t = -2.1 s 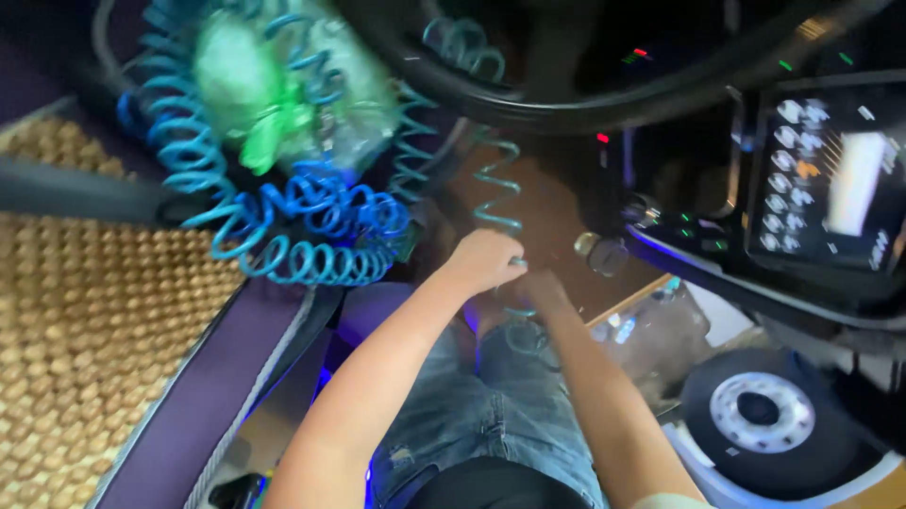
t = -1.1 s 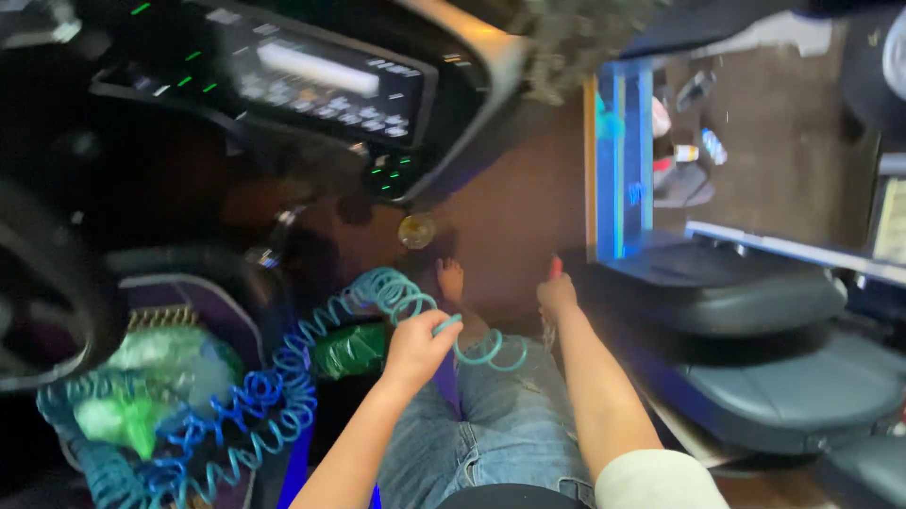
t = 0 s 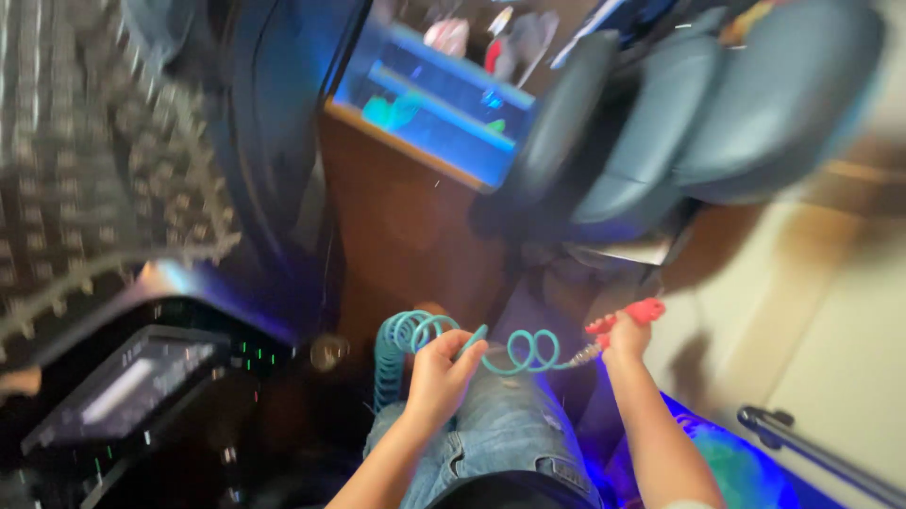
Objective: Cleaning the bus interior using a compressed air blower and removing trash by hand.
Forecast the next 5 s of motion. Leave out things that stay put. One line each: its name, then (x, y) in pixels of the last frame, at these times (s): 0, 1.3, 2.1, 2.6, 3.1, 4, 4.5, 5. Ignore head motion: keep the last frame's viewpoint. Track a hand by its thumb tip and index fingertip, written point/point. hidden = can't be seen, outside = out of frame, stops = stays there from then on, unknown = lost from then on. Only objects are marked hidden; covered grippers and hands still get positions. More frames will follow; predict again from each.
red air blow gun: (633, 315) (651, 209) (827, 162) (311, 237) outside outside outside outside
teal coiled air hose: (425, 334) (550, 267) (520, 253) (270, 494) outside outside outside outside
left hand: (482, 347)/(481, 349) (622, 294)/(604, 290) (637, 225)/(617, 224) (403, 398)/(279, 309) outside outside outside outside
right hand: (616, 310)/(620, 309) (641, 220)/(665, 195) (750, 180)/(753, 174) (324, 284)/(280, 217) outside outside outside outside

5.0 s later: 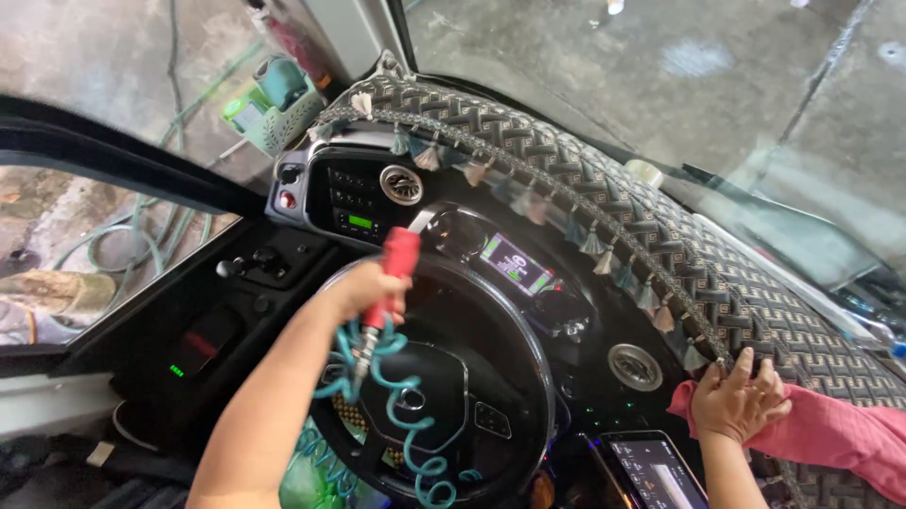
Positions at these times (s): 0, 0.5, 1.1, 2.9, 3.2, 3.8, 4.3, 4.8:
red air blow gun: (398, 259) (431, 318) (522, 153) (107, 346) (62, 398) (625, 426) outside outside
teal coiled air hose: (385, 382) (400, 418) (479, 289) (297, 412) (277, 441) outside outside outside
pink cloth: (828, 431) (828, 431) (828, 431) hidden hidden (678, 188) stops
left hand: (409, 288)/(405, 290) (420, 354)/(429, 343) (526, 175)/(523, 185) (151, 341)/(148, 333) (115, 385)/(116, 379) (628, 465)/(618, 409) outside outside
right hand: (714, 369)/(744, 360) (739, 370)/(748, 360) (736, 361)/(756, 362) unknown

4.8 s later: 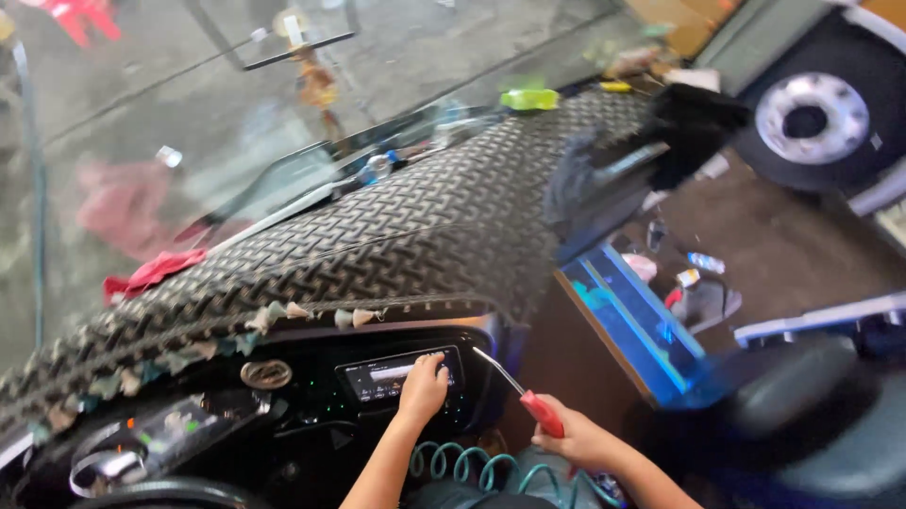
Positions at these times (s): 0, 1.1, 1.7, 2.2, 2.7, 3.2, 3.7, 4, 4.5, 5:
red air blow gun: (544, 414) (667, 372) (670, 356) (697, 311) (689, 318) (701, 325) (840, 312) (865, 299) (771, 368) (764, 341)
teal coiled air hose: (474, 467) (575, 444) (601, 396) (602, 328) (614, 332) (667, 306) (733, 274) (772, 272) (656, 343) (665, 339)
dark grey rag: (571, 177) (571, 177) (571, 177) (549, 166) (481, 168) stops
black garment: (694, 124) (694, 124) (694, 124) (694, 124) (694, 124) (718, 105) outside outside outside (880, 172)
left hand: (447, 368)/(443, 355) (549, 267)/(526, 235) (562, 255)/(537, 219) (513, 159)/(509, 161) (623, 127)/(616, 123) (695, 121)/(686, 128) (886, 177)/(881, 182) outside outside outside/(886, 114)
right hand: (534, 441)/(528, 399) (663, 382)/(663, 379) (669, 370)/(665, 360) (690, 324)/(687, 315) (680, 326)/(680, 320) (698, 326)/(710, 307) (818, 298)/(826, 298) (847, 290)/(858, 287) (756, 369)/(749, 371) (749, 341)/(749, 342)

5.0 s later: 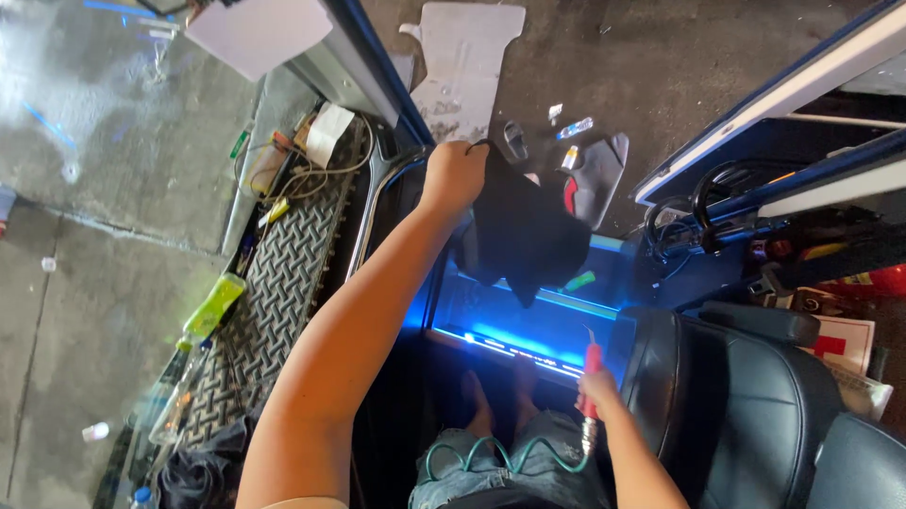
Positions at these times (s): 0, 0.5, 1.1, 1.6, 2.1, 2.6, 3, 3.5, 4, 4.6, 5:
red air blow gun: (593, 363) (552, 367) (473, 371) (392, 329) (467, 339) (562, 344) (595, 347) (639, 332) (544, 318) (515, 298) (558, 320)
teal coiled air hose: (503, 455) (489, 461) (448, 461) (385, 427) (417, 438) (462, 454) (506, 445) (517, 422) (491, 404) (469, 394) (478, 403)
black garment: (521, 233) (421, 246) (290, 422) (340, 401) (245, 315) (279, 290) stops
left hand: (483, 144)/(475, 162) (334, 245)/(345, 242) (131, 495)/(137, 490) (325, 405)/(305, 384) (162, 330)/(160, 339) (357, 275)/(320, 246) (372, 224)/(350, 218) (362, 233)/(338, 229) (368, 229)/(344, 224) (373, 228)/(350, 221) (375, 229)/(351, 222)
right hand: (580, 378)/(582, 375) (543, 385)/(544, 384) (485, 379)/(470, 364) (395, 342)/(385, 317) (459, 354)/(464, 337) (547, 352)/(548, 353) (583, 344)/(581, 357) (617, 328)/(623, 334) (541, 313)/(544, 319) (522, 300)/(519, 308) (559, 313)/(563, 318)

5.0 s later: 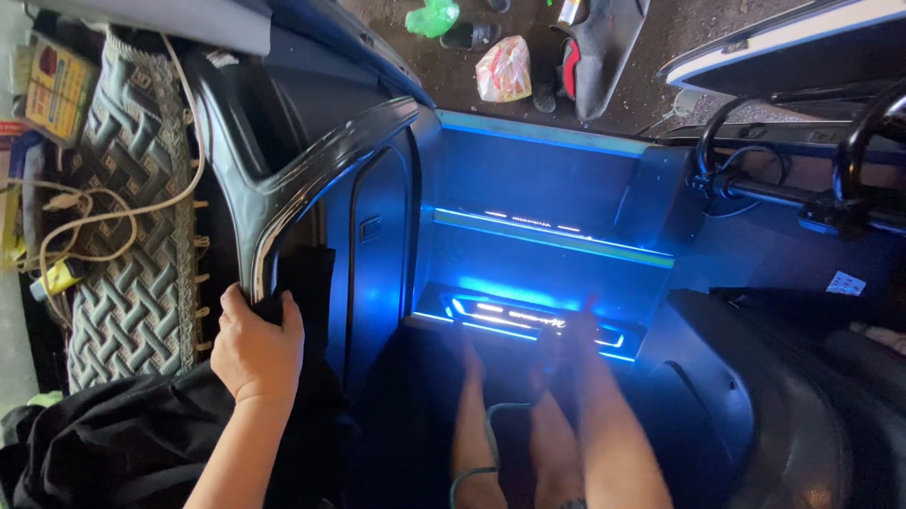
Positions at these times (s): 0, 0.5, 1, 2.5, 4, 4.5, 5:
red air blow gun: (587, 307) (787, 326) (631, 339) (568, 303) outside outside outside
teal coiled air hose: (491, 431) (564, 443) (535, 474) (496, 441) outside outside outside
right hand: (590, 299)/(592, 301) (750, 311)/(764, 316) (624, 333)/(616, 343) (555, 310)/(574, 287) outside outside outside

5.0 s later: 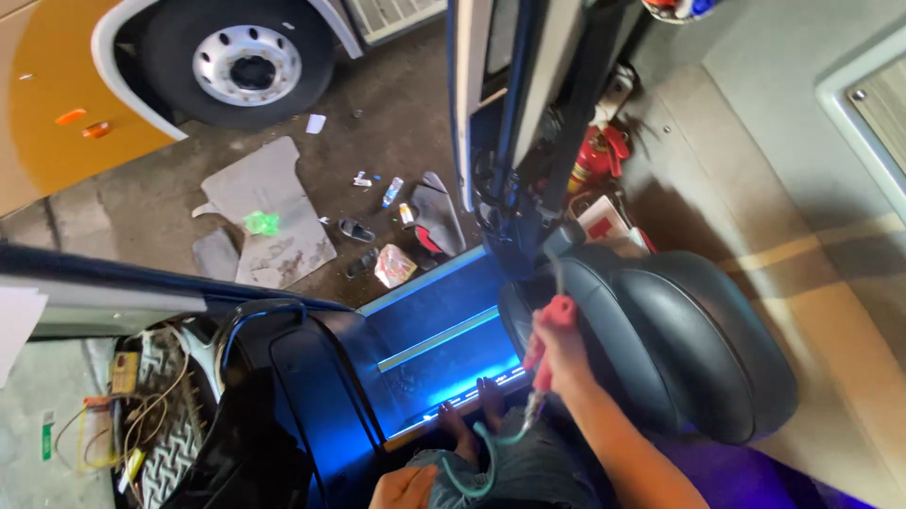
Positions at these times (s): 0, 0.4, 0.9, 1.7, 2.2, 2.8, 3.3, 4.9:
red air blow gun: (555, 322) (616, 246) (610, 195) (396, 450) outside outside outside hidden
teal coiled air hose: (478, 460) (488, 391) (465, 370) (452, 487) outside hidden hidden hidden
black garment: (241, 445) (241, 445) (241, 445) (241, 445) (241, 445) (241, 445) (255, 481) outside
white charging cable: (149, 403) (149, 403) (149, 403) (149, 403) (149, 403) (149, 403) (149, 403) (126, 479)
right hand: (537, 320)/(538, 322) (602, 231)/(601, 234) (595, 183)/(593, 184) (413, 435)/(398, 438) outside outside outside outside

